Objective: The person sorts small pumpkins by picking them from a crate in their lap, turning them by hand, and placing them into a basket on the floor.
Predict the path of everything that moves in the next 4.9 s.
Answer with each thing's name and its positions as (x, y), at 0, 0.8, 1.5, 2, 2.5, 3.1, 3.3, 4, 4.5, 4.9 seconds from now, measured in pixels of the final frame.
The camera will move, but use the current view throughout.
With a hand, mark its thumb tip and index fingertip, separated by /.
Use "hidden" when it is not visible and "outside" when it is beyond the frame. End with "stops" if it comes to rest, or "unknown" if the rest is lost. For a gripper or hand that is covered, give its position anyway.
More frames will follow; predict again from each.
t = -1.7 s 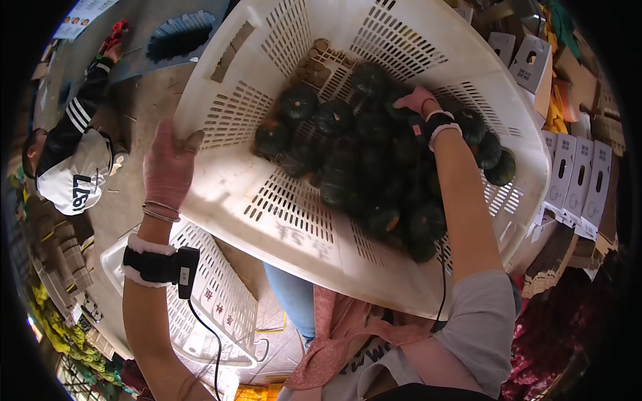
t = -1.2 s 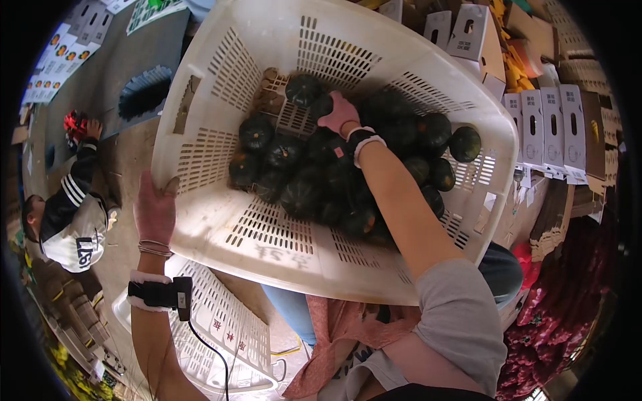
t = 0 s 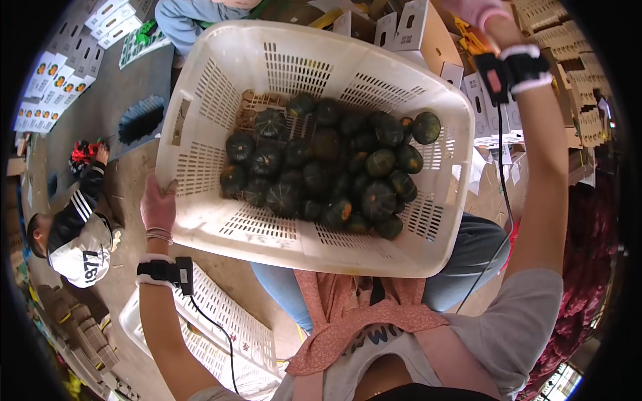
white plastic crate of pumpkins: (316, 155) (312, 159) (303, 168) (303, 168) (303, 168) (283, 162) (277, 168) (280, 172) (324, 178) (321, 162)
dark pumpkin with orange spot: (327, 143) (324, 137) (288, 213) (269, 287) (299, 291) (291, 360) (297, 365) (229, 388) hidden hidden
left hand: (173, 179)/(160, 178) (174, 182)/(160, 175) (271, 238)/(221, 179) (274, 275)/(243, 240) (273, 264)/(277, 226) (274, 362)/(268, 336) (287, 380)/(279, 361) outside (234, 243)/(198, 229) (189, 220)/(151, 227)
right hand: (440, 12)/outside (313, 141)/(343, 132) (296, 213)/(310, 168) (278, 273)/(286, 272) (315, 285)/(350, 230) (339, 254)/(317, 236) (339, 251)/(312, 231) (345, 250)/(318, 231) (384, 279)/(366, 260) (412, 127)/(410, 118)

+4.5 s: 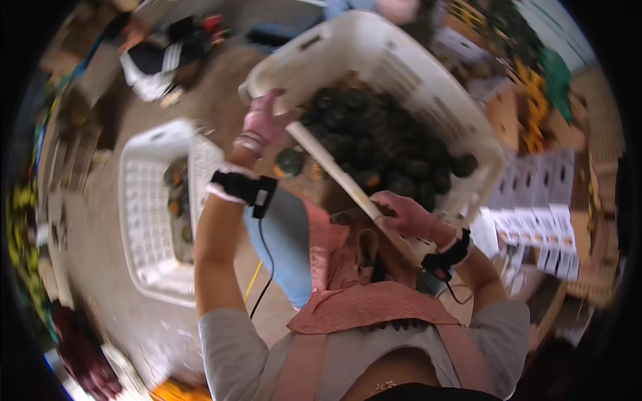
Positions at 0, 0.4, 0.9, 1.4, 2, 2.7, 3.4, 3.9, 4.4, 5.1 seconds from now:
white plastic crate of pumpkins: (376, 135) (375, 143) (370, 151) (371, 146) (369, 152) (368, 147) (368, 140) (366, 142) (370, 141) (361, 134)
small dark green pumpkin: hidden hidden (423, 143) (386, 122) hidden hidden hidden hidden hidden hidden
round dark green pumpkin: hidden hidden hidden hidden hidden (435, 177) (398, 137) (307, 104) stops
striped grey-green pumpkin: hidden hidden hidden hidden hidden hidden hidden (419, 161) (357, 153) (309, 128)
left hand: (296, 113)/(280, 89) (269, 94)/(240, 77) (263, 94)/(238, 79) stops
right hand: (380, 221)/(374, 198) (455, 149)/(457, 145) (424, 152)/(434, 140) (396, 118)/(395, 121) (445, 159)/(447, 159) (441, 161)/(455, 165) (400, 132)/(401, 126) (418, 151)/(420, 150) (377, 144)/(372, 141) (374, 100)/(393, 101)

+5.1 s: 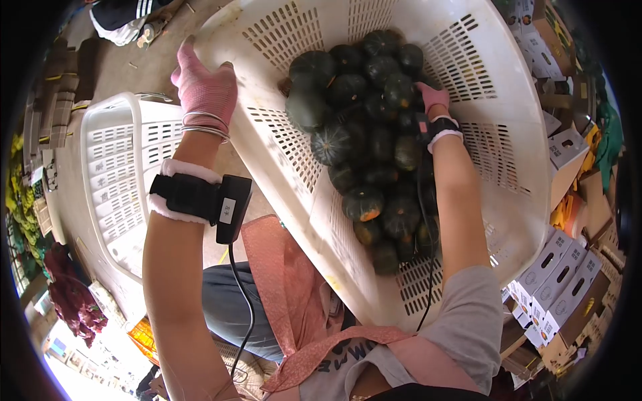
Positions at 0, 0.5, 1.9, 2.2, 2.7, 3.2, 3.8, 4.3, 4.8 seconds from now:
white plastic crate of pumpkins: (381, 140) (410, 158) (401, 163) (401, 165) (400, 164) (367, 141) (332, 105) (302, 111) (291, 143)
green pumpkin with pale stripes: (415, 100) (462, 163) hidden hidden hidden hidden hidden hidden hidden
small dark green pumpkin: hidden hidden hidden (421, 174) (538, 170) hidden hidden hidden hidden
left hand: (224, 65)/(189, 39) (223, 68)/(190, 37) (219, 66)/(186, 38) (221, 66)/(187, 37) (223, 66)/(189, 37) (218, 67)/(193, 50) (244, 32)/(208, 31) (297, 135)/(244, 103) (354, 236)/(311, 191)
right hand: (414, 82)/(439, 90) (516, 164)/(472, 122) (411, 172)/(421, 154) (420, 188)/(421, 162) (531, 180)/(543, 158) (386, 91)/(380, 67) (295, 202)/(272, 184) (296, 229)/(266, 207) (296, 226)/(261, 195)

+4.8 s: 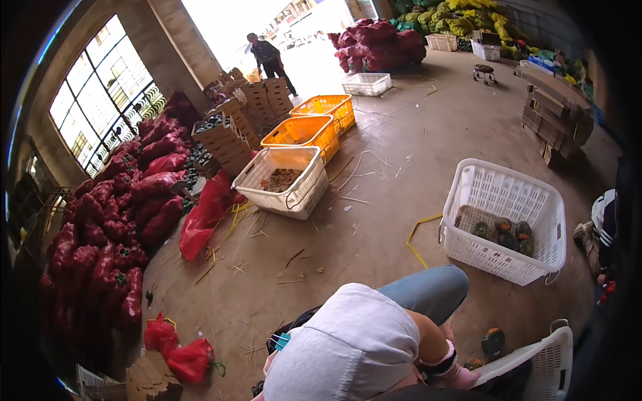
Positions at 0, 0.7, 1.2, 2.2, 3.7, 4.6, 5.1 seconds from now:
white plastic crate of pumpkins: (527, 373) (517, 399) stops
glossy dark green pumpkin: hidden (550, 173) (524, 179) (480, 351) (479, 366) (474, 389) outside
left hand: (474, 396)/(498, 376) (371, 135)/(310, 67) (351, 155)/(286, 88) (442, 301)/(415, 312) (448, 303)/(419, 312) (470, 332)/(457, 339) outside
right hand: (475, 362)/(497, 346) (542, 188)/(591, 95) (525, 192)/(562, 96) (495, 351)/(482, 335) (503, 379)/(493, 340) outside/(495, 382) outside

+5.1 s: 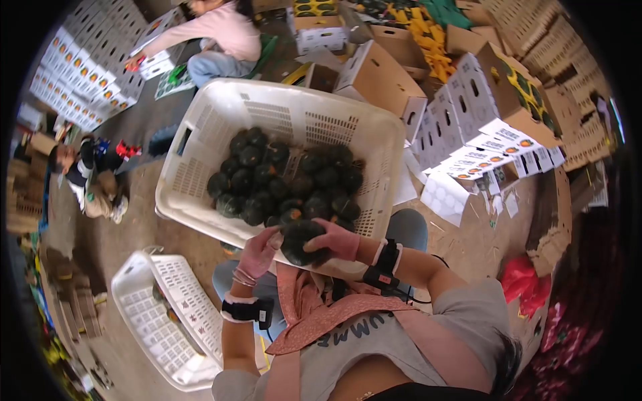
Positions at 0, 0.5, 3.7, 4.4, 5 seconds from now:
white plastic crate of pumpkins: (284, 172) (287, 185) (271, 167) (290, 199) (291, 196)
round dark green pumpkin: hidden (310, 210) hidden (311, 207) (304, 167)
left hand: (277, 237)/(276, 222) (219, 205)/(213, 205) (231, 208)/(222, 209) (220, 225)/(223, 213) (221, 223)/(224, 213)
right hand: (306, 244)/(299, 228) (398, 14)/(390, 6) (338, 200)/(335, 196) (305, 217)/(312, 195) (300, 158)/(302, 157)

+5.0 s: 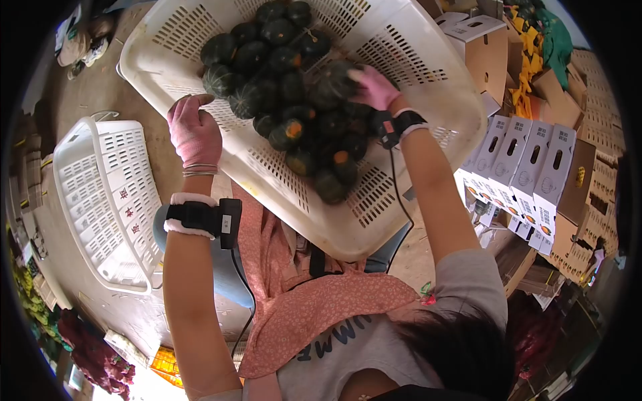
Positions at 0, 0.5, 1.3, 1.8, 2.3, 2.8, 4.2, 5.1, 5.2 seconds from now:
white plastic crate of pumpkins: (306, 105) (303, 100) (301, 91) (302, 79) (296, 116) (302, 113) (303, 119) (301, 108) (300, 108)
mottled green pumpkin: hidden (378, 92) (351, 92) (438, 12) hidden hidden hidden hidden hidden
green pumpkin with yellow-orange patch: hidden hidden hidden hidden hidden hidden (344, 167) (357, 137) (359, 137)
right hand: (351, 72)/(349, 69) (378, 83)/(379, 83) (354, 87)/(359, 64) (487, 19)/(449, 6) (384, 78)/(378, 66) (361, 92)/(371, 92) (337, 163)/(333, 151) (361, 122)/(342, 115) (365, 113)/(343, 114)

